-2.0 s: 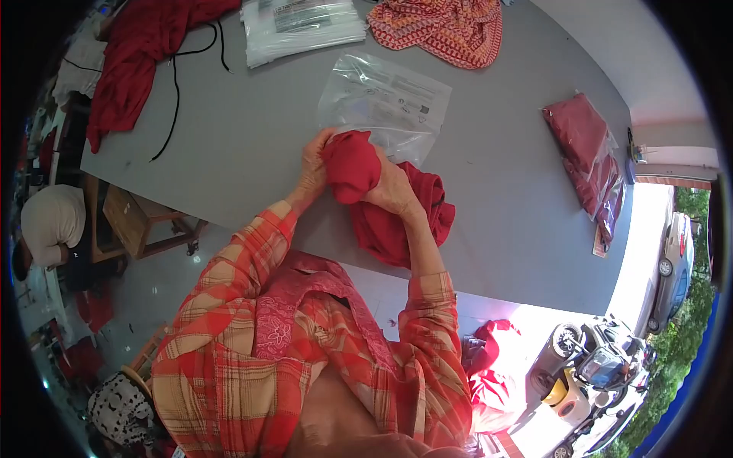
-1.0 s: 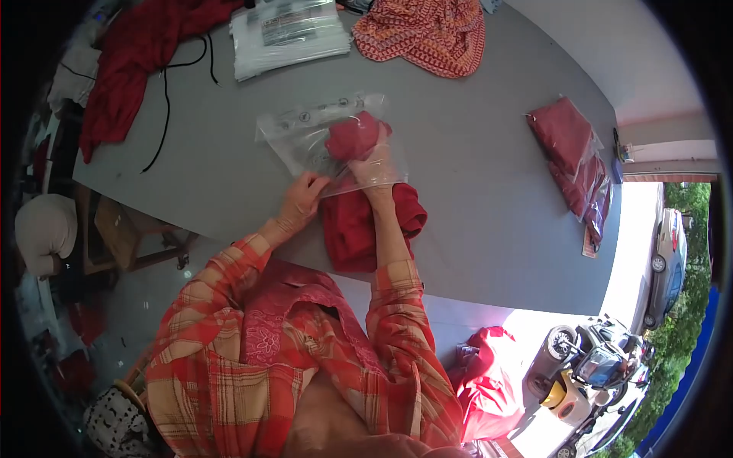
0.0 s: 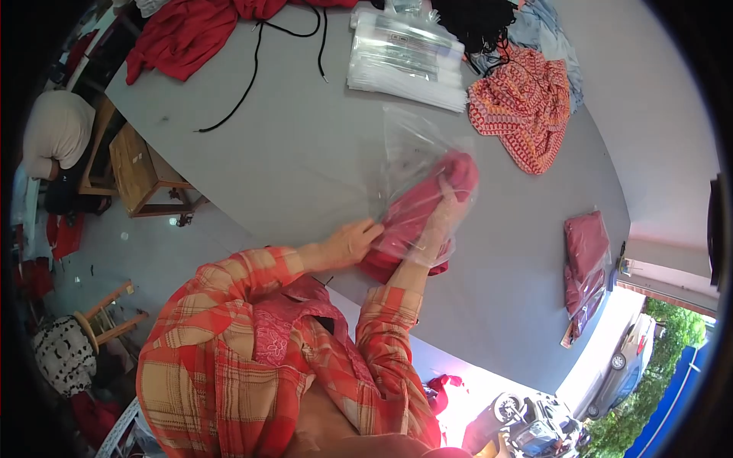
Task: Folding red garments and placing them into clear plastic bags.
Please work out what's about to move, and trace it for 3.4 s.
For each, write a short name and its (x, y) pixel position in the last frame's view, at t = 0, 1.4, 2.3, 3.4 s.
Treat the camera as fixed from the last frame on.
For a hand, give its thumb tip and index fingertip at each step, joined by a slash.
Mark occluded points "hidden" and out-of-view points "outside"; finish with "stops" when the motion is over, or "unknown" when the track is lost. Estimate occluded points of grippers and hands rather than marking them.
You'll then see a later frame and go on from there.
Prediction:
red pants: (418, 218) (417, 178) (423, 186) (410, 172)
clear plastic bag: (421, 189) (420, 165) (435, 178) (412, 170)
left hand: (367, 244)/(381, 231) (375, 216)/(377, 177) (383, 199)/(370, 185) (379, 170)/(370, 158)
right hand: (435, 175)/(452, 165) (375, 222)/(401, 196) (389, 187)/(394, 175) (410, 248)/(430, 224)

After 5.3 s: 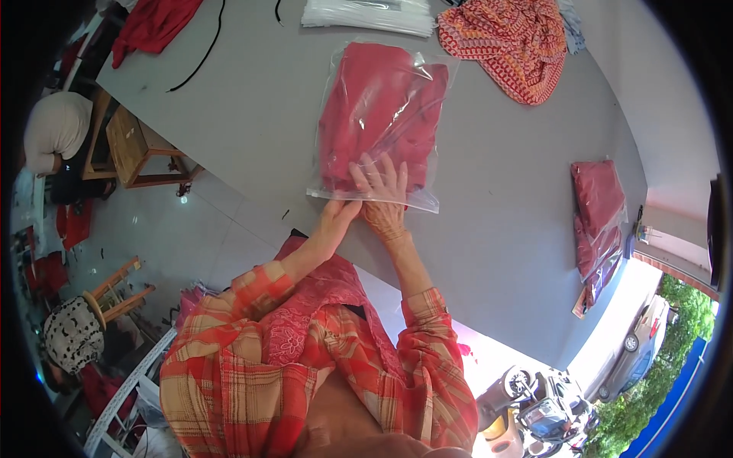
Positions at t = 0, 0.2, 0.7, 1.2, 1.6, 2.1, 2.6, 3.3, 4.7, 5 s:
red pants: (380, 118) (383, 110) (388, 93) (396, 101) (392, 97) (400, 98) (395, 110) (418, 134) (537, 153) (593, 160)
clear plastic bag: (380, 124) (384, 118) (388, 103) (396, 107) (392, 105) (398, 107) (396, 116) (422, 140) (537, 152) (594, 160)
left hand: (354, 204)/(360, 192) (367, 213)/(374, 191) (377, 168)/(392, 148) (382, 184)/(398, 167) (366, 191)/(385, 177) (360, 193)/(372, 178) (312, 175)/(311, 174) (357, 213)/(347, 221) (391, 186)/(402, 174) (387, 192)/(397, 177)
right hand: (357, 186)/(358, 162) (352, 185)/(348, 161) (372, 148)/(387, 117) (404, 66)/(435, 62) (383, 70)/(413, 56) (359, 165)/(381, 140) (397, 192)/(400, 171) (360, 217)/(352, 227) (548, 151)/(556, 146) (608, 159)/(619, 170)

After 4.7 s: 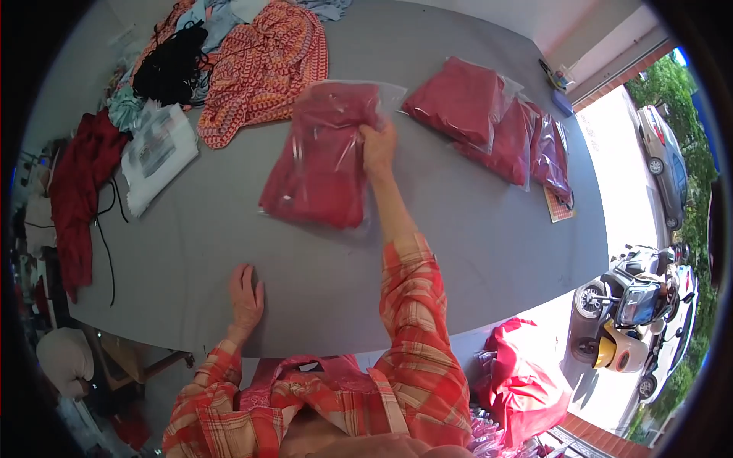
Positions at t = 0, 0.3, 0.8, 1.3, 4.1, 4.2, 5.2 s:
red pants: (324, 155) (414, 89) (427, 81) (417, 81) stops
clear plastic bag: (328, 151) (418, 86) (428, 78) (418, 79) stops
red pants: hidden hidden hidden hidden (141, 282) (150, 278) (212, 272)
left hand: (259, 282)/(257, 268) (265, 286)/(261, 270) (271, 285)/(267, 270) (237, 267)/(231, 256) (164, 353)/(154, 332) (182, 352)/(174, 331) (145, 221)/(142, 209)
right hand: (366, 128)/(372, 115) (436, 65)/(462, 60) (438, 124)/(442, 105) (289, 191)/(276, 176) (215, 147)/(214, 136) (235, 152)/(233, 139) (308, 242)/(302, 217)

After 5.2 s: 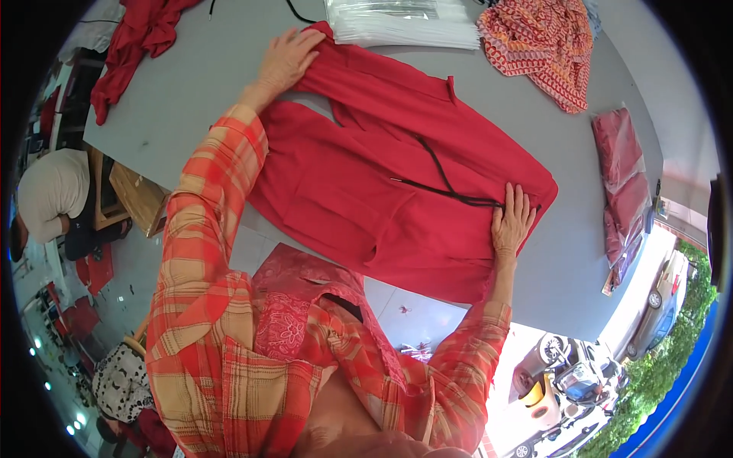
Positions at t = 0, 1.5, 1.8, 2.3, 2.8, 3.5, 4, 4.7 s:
red pants: (395, 172) (449, 184) (463, 194) (480, 203) (468, 208) (475, 205) (503, 171) (486, 176)
left hand: (315, 52)/(321, 35) (371, 107)/(387, 89) (370, 127)/(376, 113) (444, 169)/(468, 154) (328, 246)/(348, 225) (314, 202)/(328, 194) (367, 67)/(373, 62) (351, 105)/(361, 93)
right hand: (501, 206)/(513, 184) (540, 215)/(549, 193) (545, 225)/(555, 205) (545, 221)/(555, 201) (545, 236)/(556, 220) (523, 294)/(530, 279) (585, 229)/(588, 217) (574, 217)/(578, 207)

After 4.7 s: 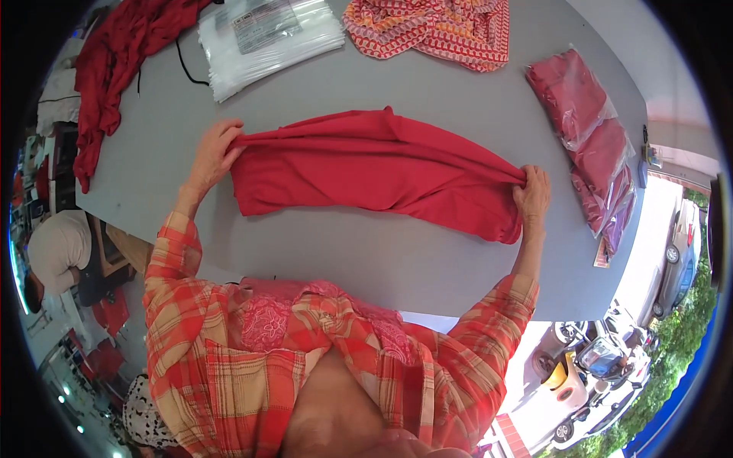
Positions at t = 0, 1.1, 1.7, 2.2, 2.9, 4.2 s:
red pants: (378, 169) (322, 197) (266, 202) (274, 198) (278, 198) (278, 204)
clear plastic bag: hidden hidden hidden (254, 37) (261, 34) (175, 81)
left hand: (238, 145)/(241, 132) (215, 171)/(203, 149) (218, 170)/(219, 154) (240, 200)/(242, 193) (243, 196)/(247, 187) (238, 213)/(239, 201)
right hand: (521, 184)/(522, 172) (476, 191)/(487, 174) (206, 195)/(218, 168) (279, 63)/(285, 51) (282, 57)/(288, 52) (234, 110)/(232, 108)

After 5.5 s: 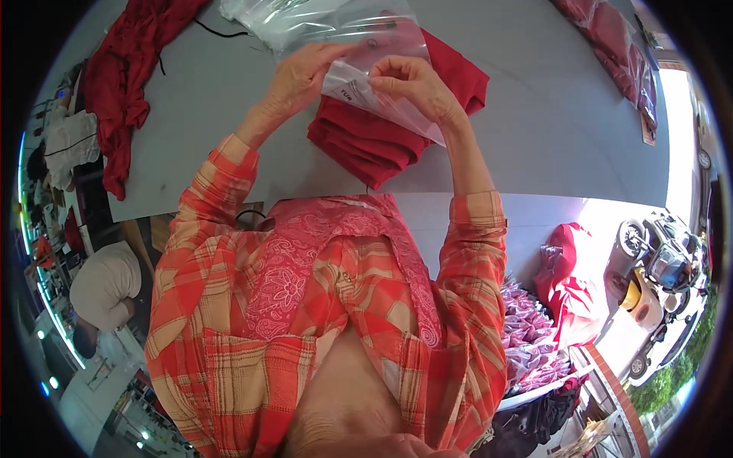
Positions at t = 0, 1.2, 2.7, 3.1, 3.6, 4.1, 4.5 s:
red pants: (389, 126) (389, 126) (407, 109) (413, 104) (397, 112) (380, 113) (387, 107)
clear plastic bag: (366, 63) (360, 49) (471, 28) (441, 13) (449, 23) (433, 22) (418, 15)
left hand: (323, 60)/(349, 45) (298, 48)/(308, 42) (398, 28)/(391, 18) (396, 28)/(387, 29) (394, 44)/(386, 40) (400, 47)/(400, 38) (394, 42)/(390, 50)
right hand: (372, 84)/(372, 84) (416, 78)/(407, 65) (450, 87)/(481, 84) (451, 48)/(456, 40) (385, 65)/(418, 49) (378, 105)/(380, 68) (388, 87)/(395, 47)

